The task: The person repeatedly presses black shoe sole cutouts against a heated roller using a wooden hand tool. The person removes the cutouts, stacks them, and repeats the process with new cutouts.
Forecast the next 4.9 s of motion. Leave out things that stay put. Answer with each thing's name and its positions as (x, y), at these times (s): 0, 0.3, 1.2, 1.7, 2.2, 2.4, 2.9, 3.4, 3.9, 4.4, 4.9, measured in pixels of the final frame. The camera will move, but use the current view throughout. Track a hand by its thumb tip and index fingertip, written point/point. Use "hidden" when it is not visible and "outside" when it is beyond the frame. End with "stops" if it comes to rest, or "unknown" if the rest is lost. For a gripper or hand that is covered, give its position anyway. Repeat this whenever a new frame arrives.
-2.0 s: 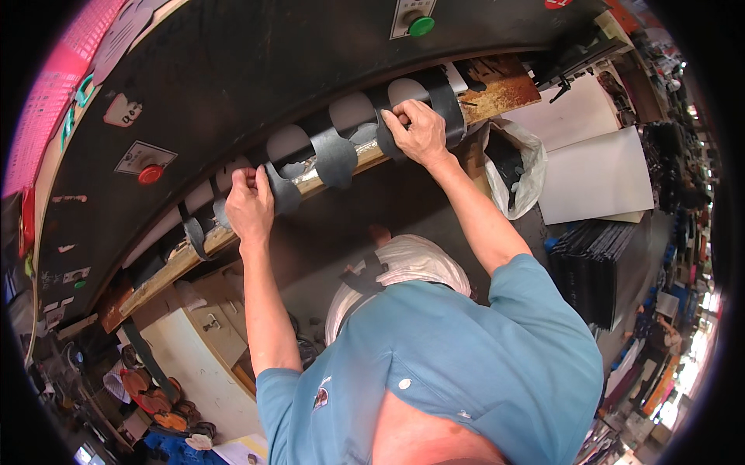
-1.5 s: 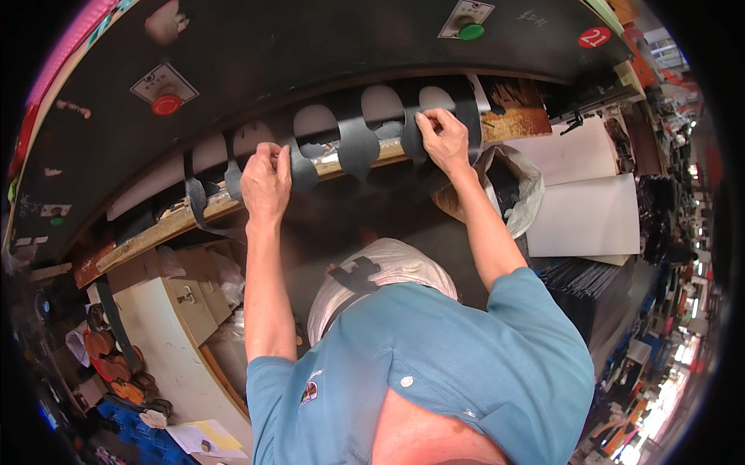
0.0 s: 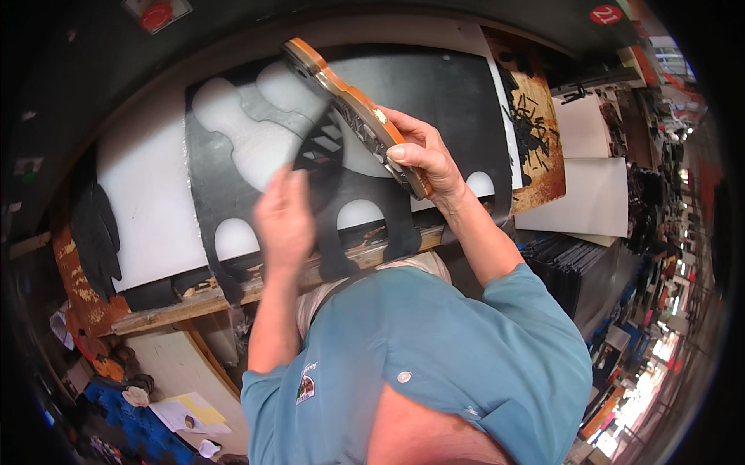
orange sole-shaped cutting die: (359, 116) (402, 97) (414, 107) (441, 133) (441, 133) (441, 133) (441, 133) (389, 96) (425, 79) (417, 105) (438, 105)
black rubber sheet with cut-out holes: (338, 180) (338, 180) (350, 181) (368, 194) (374, 208) (375, 210) (376, 193) (350, 185) (347, 187) (322, 167) (322, 167)
black slotted sole cutout: (320, 151) (109, 210) (110, 231) stops
black slotted sole cutout: hidden hidden hidden hidden hidden hidden hidden hidden (404, 91) (384, 110) (267, 153)
left hand: (295, 178)/(289, 160) (107, 242)/(97, 243) (319, 252)/(319, 248) (311, 231)/(305, 234) (310, 225)/(303, 228) (312, 224)/(302, 228) (319, 233)/(310, 238) (322, 116)/(312, 91) (329, 118)/(320, 94) (439, 177)/(419, 164) (220, 189)/(225, 185)
right hand: (392, 154)/(369, 111) (429, 167)/(421, 106) (442, 154)/(468, 107) (517, 103)/(517, 100) (433, 194)/(441, 197) (432, 192)/(441, 195) (439, 198)/(444, 197) (426, 151)/(417, 94) (474, 136)/(449, 91) (439, 160)/(424, 117) (435, 158)/(448, 117)

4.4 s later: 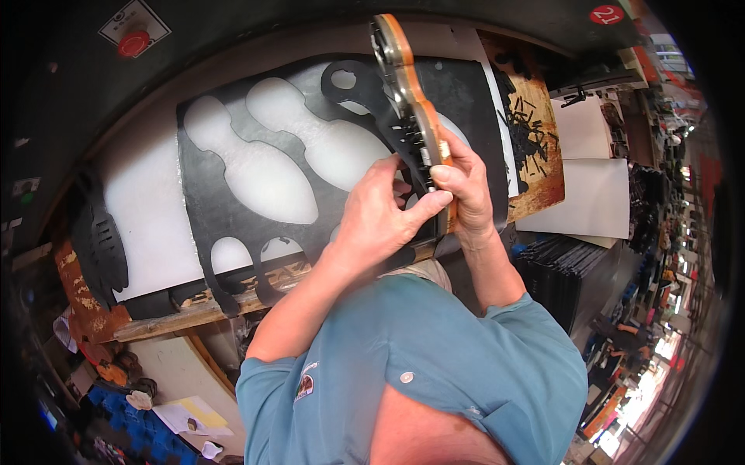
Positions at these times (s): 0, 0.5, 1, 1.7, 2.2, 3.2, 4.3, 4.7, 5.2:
orange sole-shaped cutting die: (413, 110) (436, 108) (426, 110) (421, 107) (520, 115) (533, 127) stops
black rubber sheet with cut-out holes: (326, 192) (326, 192) (326, 192) (326, 192) (363, 155) (325, 173) (374, 229) (470, 283) (459, 390)
black slotted sole cutout: (378, 116) (255, 165) (109, 211) (107, 215) (95, 240) (95, 240) (95, 240) hidden hidden
left hand: (438, 191)/(416, 174) (208, 203)/(214, 198) (103, 239)/(94, 240) (92, 237)/(88, 236) (189, 172)/(171, 158) (175, 234)/(158, 239) (230, 252)/(243, 231) (459, 311)/(463, 286) (526, 413)/(526, 410)
right hand: (438, 172)/(422, 123) (434, 166)/(448, 121) (427, 164)/(446, 121) (423, 167)/(437, 124) (543, 186)/(519, 123) (491, 159)/(508, 135) (466, 319)/(469, 322) (496, 392)/(495, 393) outside

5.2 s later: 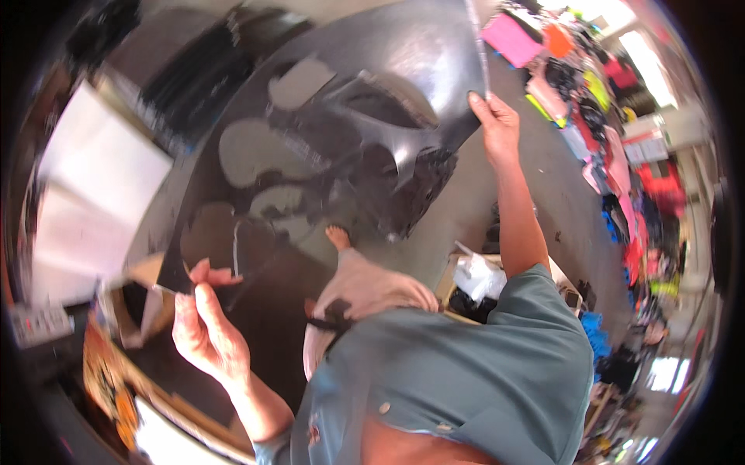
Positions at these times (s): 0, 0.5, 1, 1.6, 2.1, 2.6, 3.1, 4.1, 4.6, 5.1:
black rubber sheet with cut-out holes: (338, 145) (361, 110) (362, 129) (362, 129) hidden hidden hidden hidden hidden hidden
uncut black rubber sheet: hidden (161, 52) (161, 52) (161, 52) (161, 52) (150, 55) (155, 58) (170, 48) (168, 92) (147, 174)
left hand: (198, 286)/(201, 264) (271, 94)/(274, 94) (257, 248)/(266, 257) (163, 84)/(162, 87) (138, 70)/(127, 73) (147, 66)/(131, 70) (148, 65)/(132, 69) (149, 105)/(150, 110) (166, 168)/(175, 168) (182, 242)/(186, 239)
right hand: (465, 96)/(467, 105) (428, 31)/(431, 31) (392, 189)/(395, 195) (259, 62)/(261, 66) (169, 31)/(169, 26) (141, 34)/(145, 25) (140, 32)/(146, 27) outside (139, 14)/(150, 14) (108, 73)/(104, 76)

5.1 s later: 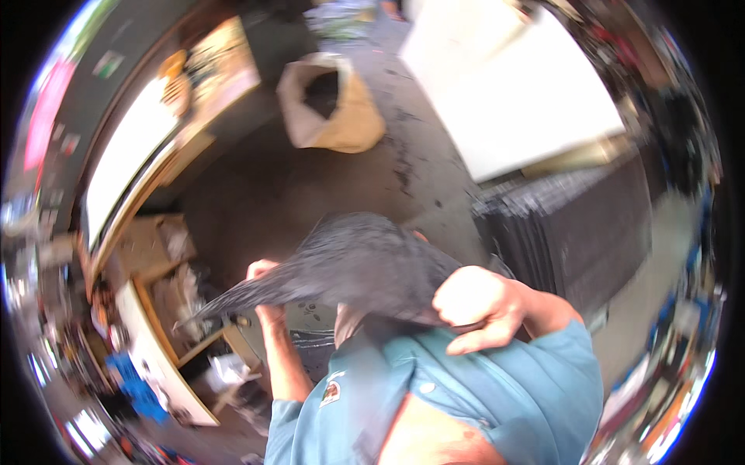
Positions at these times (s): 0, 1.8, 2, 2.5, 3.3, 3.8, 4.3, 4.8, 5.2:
uncut black rubber sheet: (343, 267) (141, 160) (128, 164) (136, 159) (145, 149) (145, 148) (126, 152) (114, 163) (90, 177)
left hand: (262, 274)/(266, 276) (107, 226)/(112, 225) (104, 212)/(106, 210) (110, 210)/(110, 215) (99, 179)/(98, 180) (97, 186)/(97, 186) (103, 181)/(102, 179) (96, 203)/(89, 204) (83, 231)/(86, 238)
right hand: (445, 352)/(480, 321) (229, 123)/(242, 127) (190, 131)/(197, 128) (184, 118)/(197, 116) (160, 92)/(169, 89) (155, 97)/(162, 97) (168, 79)/(177, 68) (128, 115)/(128, 106) (91, 207)/(90, 190)

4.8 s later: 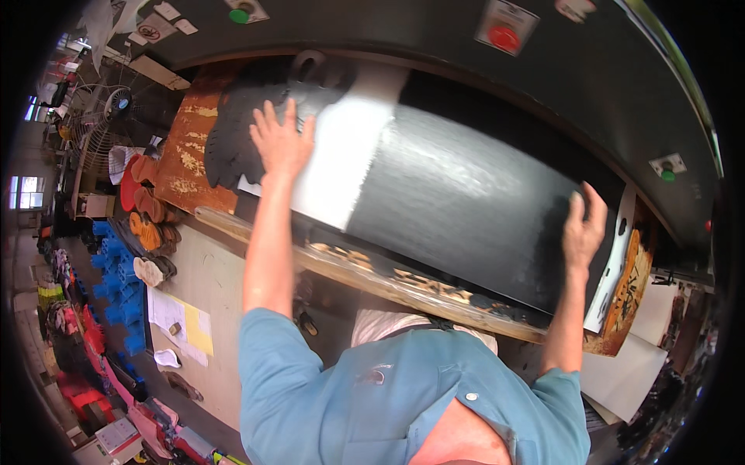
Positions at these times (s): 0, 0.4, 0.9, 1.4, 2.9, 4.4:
uncut black rubber sheet: (483, 192) (471, 168) stops
black slotted sole cutout: (297, 110) (282, 130) (250, 140) (245, 137) hidden hidden
stack of black sole cutouts: (247, 128) (257, 131) (247, 136) (239, 134) (190, 146) (200, 147)
left hand: (310, 121)/(287, 99) (225, 121)/(214, 125) (223, 122)/(222, 130) (237, 108)/(239, 104) (191, 171)/(173, 132) (196, 179)/(182, 141)
right hand: (573, 198)/(581, 184) (297, 120)/(320, 89) (251, 116)/(268, 90) (265, 105)/(270, 84) (206, 142)/(219, 102) (206, 145)/(196, 125)

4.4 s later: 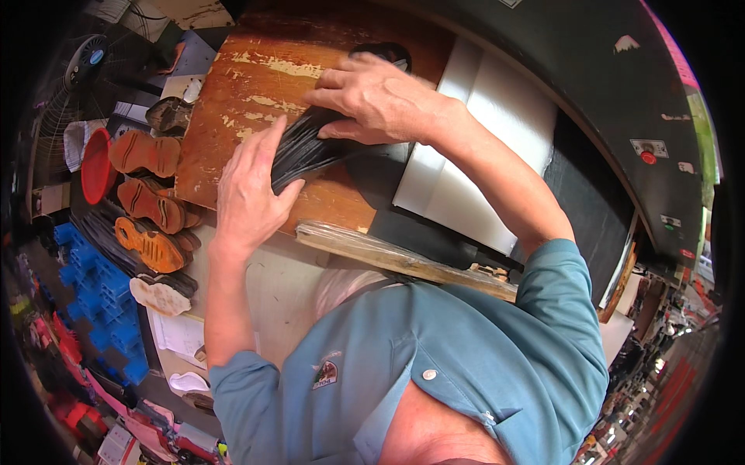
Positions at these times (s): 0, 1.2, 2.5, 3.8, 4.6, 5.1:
stack of black sole cutouts: (320, 134) (317, 153) (289, 166) (243, 122) stops
black slotted sole cutout: (378, 163) (378, 163) (378, 163) (338, 140) (318, 132) (295, 144)
left hand: (291, 180)/(276, 117) (275, 213)/(243, 163) (265, 208)/(232, 161) (244, 173)/(199, 159) (241, 170)/(196, 157) (225, 168)/(191, 155)
right hand: (331, 132)/(309, 93) (378, 168)/(380, 72) (323, 184)/(291, 128) (345, 156)/(375, 125) (330, 150)/(331, 136) (305, 150)/(289, 136)

